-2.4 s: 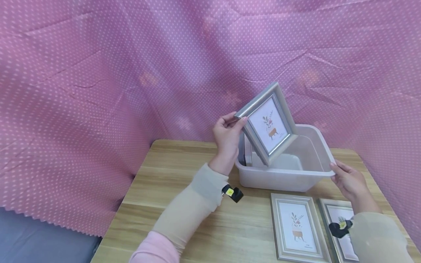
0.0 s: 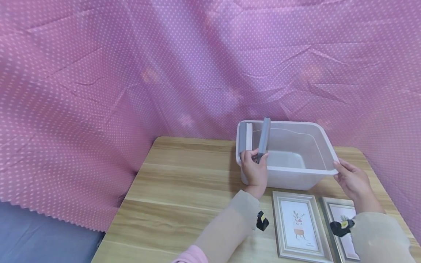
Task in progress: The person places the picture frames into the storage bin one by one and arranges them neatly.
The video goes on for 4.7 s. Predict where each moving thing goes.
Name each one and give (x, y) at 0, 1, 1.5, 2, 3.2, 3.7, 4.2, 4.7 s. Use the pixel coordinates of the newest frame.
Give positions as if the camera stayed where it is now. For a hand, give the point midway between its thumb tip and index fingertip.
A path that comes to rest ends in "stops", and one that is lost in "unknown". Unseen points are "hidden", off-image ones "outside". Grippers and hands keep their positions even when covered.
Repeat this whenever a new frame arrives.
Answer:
left hand: (260, 152) (258, 151) (258, 151) (256, 154) (253, 153) (243, 154) (235, 153) (236, 152)

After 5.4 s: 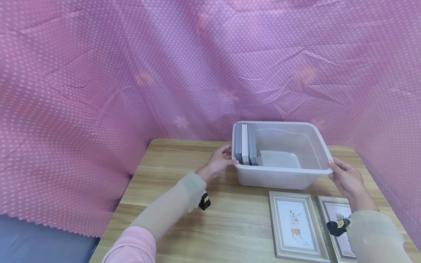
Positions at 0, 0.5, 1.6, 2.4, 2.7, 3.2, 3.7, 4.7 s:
silver picture frame with leaf print: (341, 226) (341, 226) (341, 226) (341, 226) (341, 226) (348, 229) (348, 229) (354, 226)
right hand: (325, 159) (324, 157) (348, 172) (334, 191) (332, 193) (330, 195) (329, 197) (335, 192)

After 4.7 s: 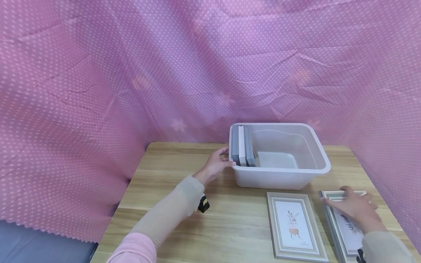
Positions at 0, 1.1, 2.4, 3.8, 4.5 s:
silver picture frame with leaf print: (349, 225) (360, 191) (357, 126) (286, 138) (274, 145)
right hand: (331, 192) (349, 179) (348, 126) (276, 139) (266, 150)

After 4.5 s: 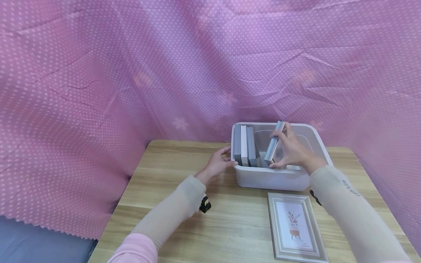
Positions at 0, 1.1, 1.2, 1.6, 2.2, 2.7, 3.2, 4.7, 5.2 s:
silver picture frame with leaf print: (276, 146) (267, 148) (266, 148) (264, 148) (260, 147) stops
right hand: (268, 150) (261, 153) (261, 153) (258, 153) (255, 153) (255, 153) (253, 152) (266, 143) (274, 157)

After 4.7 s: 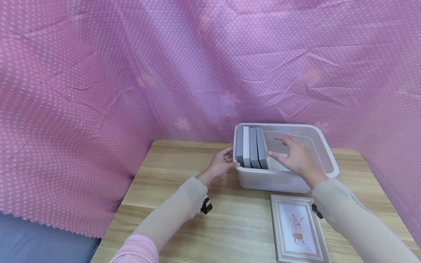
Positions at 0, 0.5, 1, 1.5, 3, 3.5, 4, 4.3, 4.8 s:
right hand: (269, 145) (277, 158) (284, 177) (283, 195) (285, 199) (285, 198) stops

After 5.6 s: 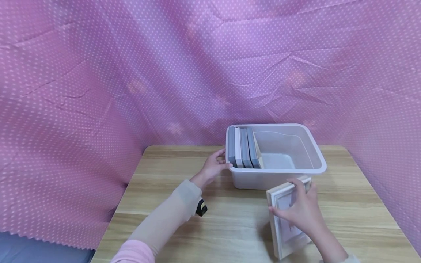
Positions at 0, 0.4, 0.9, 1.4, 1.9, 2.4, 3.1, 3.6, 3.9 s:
cream picture frame with deer print: (291, 217) (289, 206) (294, 177) (299, 152) (300, 130) (297, 127) (286, 136) (281, 142) (278, 146)
right hand: (276, 193) (277, 187) (287, 161) (293, 139) (293, 118) (288, 116) (277, 133) (273, 143) (270, 148)

